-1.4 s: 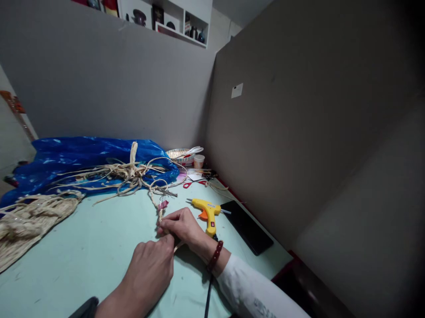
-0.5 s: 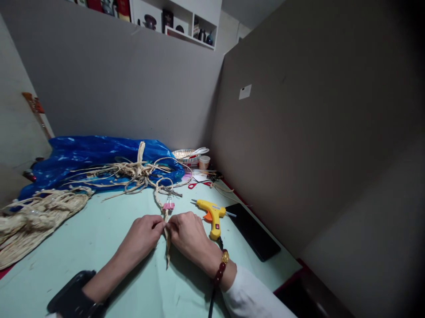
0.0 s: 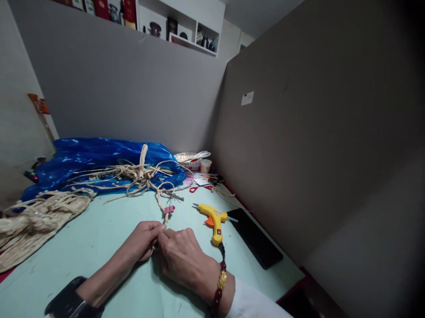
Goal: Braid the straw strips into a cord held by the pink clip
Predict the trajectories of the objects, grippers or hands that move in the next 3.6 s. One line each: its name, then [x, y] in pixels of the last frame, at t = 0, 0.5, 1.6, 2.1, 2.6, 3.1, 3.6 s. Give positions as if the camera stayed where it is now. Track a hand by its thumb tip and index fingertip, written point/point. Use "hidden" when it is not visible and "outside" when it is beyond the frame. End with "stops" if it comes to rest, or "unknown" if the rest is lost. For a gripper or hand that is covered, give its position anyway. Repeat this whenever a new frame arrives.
left hand: [167, 226]/[160, 237] [173, 226]/[166, 238] [168, 227]/[161, 242] [169, 235]/[170, 246] [171, 230]/[169, 243] [174, 225]/[168, 230] [165, 229]/[163, 238]
right hand: [164, 253]/[161, 247] [168, 226]/[166, 234] [173, 229]/[172, 240] [173, 230]/[180, 239] [168, 225]/[167, 235] [171, 229]/[169, 240] [176, 238]/[171, 240]

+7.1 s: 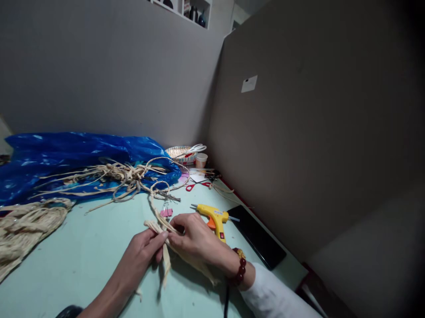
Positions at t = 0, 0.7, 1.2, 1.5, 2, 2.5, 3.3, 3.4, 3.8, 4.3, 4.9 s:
braided straw cord: [164, 230] [164, 230] [164, 228] [164, 228] [163, 231] [163, 231] [163, 227] [163, 227] [161, 222] stops
wide straw strip: [183, 247] [187, 252] [196, 220] [223, 174] [174, 246] [164, 256] [170, 255] [171, 254] [171, 254] [168, 256] [168, 258]
wide straw strip: [196, 263] [200, 261] [209, 235] [218, 186] [224, 193] stops
right hand: [171, 236]/[176, 241] [169, 247]/[175, 241] [186, 217]/[190, 220] [220, 184]/[216, 184] [166, 230]/[163, 227] [168, 232]/[169, 228] [167, 235]/[175, 233] [167, 237]/[174, 236] [169, 240]/[173, 232] [166, 243]/[172, 231] [167, 244]/[173, 232]

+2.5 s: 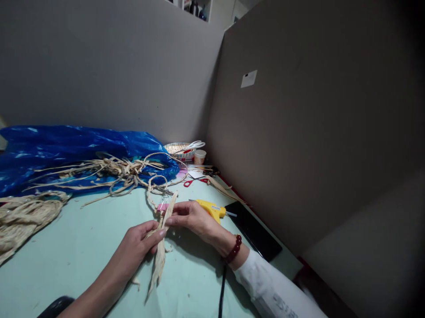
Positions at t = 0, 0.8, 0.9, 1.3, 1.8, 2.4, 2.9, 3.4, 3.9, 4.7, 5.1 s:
braided straw cord: [160, 223] [159, 220] [159, 219] [158, 215] [157, 214] [157, 214] [159, 220] [157, 216] [163, 224] stops
wide straw strip: [160, 247] [166, 246] [167, 246] [168, 246] [164, 248] [164, 250] [163, 254] [168, 260] [144, 253] [176, 219] [182, 217]
thin straw sliver: hidden hidden hidden hidden hidden hidden [228, 174] [236, 181] stops
right hand: [165, 223]/[166, 221] [163, 227]/[172, 226] [163, 229]/[170, 229] [165, 232]/[169, 225] [162, 235]/[168, 224] [163, 237]/[170, 225] [230, 173]/[227, 171] [162, 233]/[148, 235] [168, 229]/[169, 233] [162, 239]/[169, 237] [176, 233]/[164, 232]

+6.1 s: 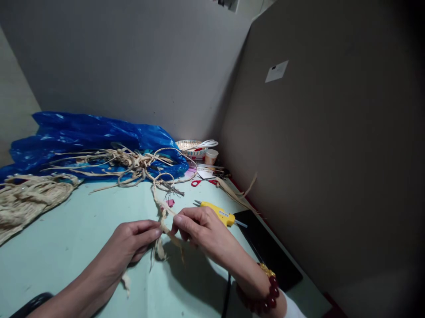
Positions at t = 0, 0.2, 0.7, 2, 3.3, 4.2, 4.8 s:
wide straw strip: [174, 215] [176, 221] [183, 210] [191, 284] [181, 288] [188, 308] [195, 317]
right hand: [176, 218]/[176, 239] [183, 228]/[175, 231] [183, 210]/[177, 219] [176, 238]/[178, 248] [171, 242]/[175, 250] [158, 258]/[163, 265] [154, 259]/[157, 263]

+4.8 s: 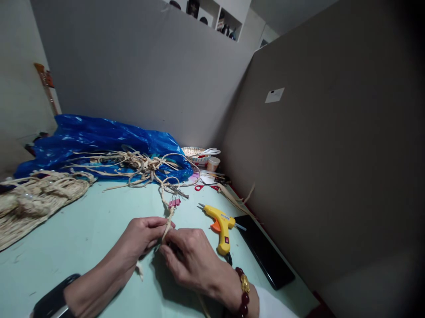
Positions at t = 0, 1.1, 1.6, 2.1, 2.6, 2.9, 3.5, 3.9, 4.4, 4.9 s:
wide straw strip: [201, 302] [207, 310] [201, 280] [201, 297] [202, 290] [200, 292] [202, 288] [204, 291] [205, 283] [208, 285]
left hand: [178, 226]/[176, 229] [177, 220]/[179, 227] [179, 233]/[180, 229] [176, 233]/[172, 229] [172, 231]/[168, 244] [174, 235]/[167, 250] [167, 234]/[167, 250] [172, 234]/[168, 253] [168, 259]/[179, 255] [182, 227]/[177, 240]
right hand: [166, 251]/[168, 254] [170, 249]/[169, 241] [170, 231]/[173, 244] [177, 241]/[180, 249] [173, 233]/[182, 246] [176, 239]/[181, 248] [173, 232]/[179, 249] [175, 233]/[180, 251] [171, 233]/[167, 242] [174, 230]/[178, 247]

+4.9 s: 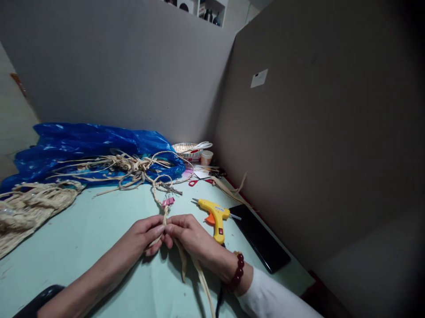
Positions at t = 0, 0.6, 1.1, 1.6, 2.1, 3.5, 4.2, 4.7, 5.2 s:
wide straw strip: [201, 277] [212, 288] [182, 280] [152, 272] [140, 278] [136, 275] outside [123, 313] [114, 301]
left hand: [172, 224]/[170, 237] [164, 230]/[158, 245] [165, 229]/[157, 246] [163, 224]/[157, 236] [164, 227]/[161, 242] [158, 223]/[158, 233] [166, 231]/[163, 244] [163, 235]/[155, 252] [164, 235]/[157, 248]
right hand: [165, 228]/[169, 244] [170, 231]/[169, 236] [163, 239]/[166, 244] [165, 221]/[166, 232] [162, 232]/[166, 244] [160, 232]/[159, 240] [169, 238]/[166, 249] [164, 244]/[171, 257] [148, 264]/[156, 257]

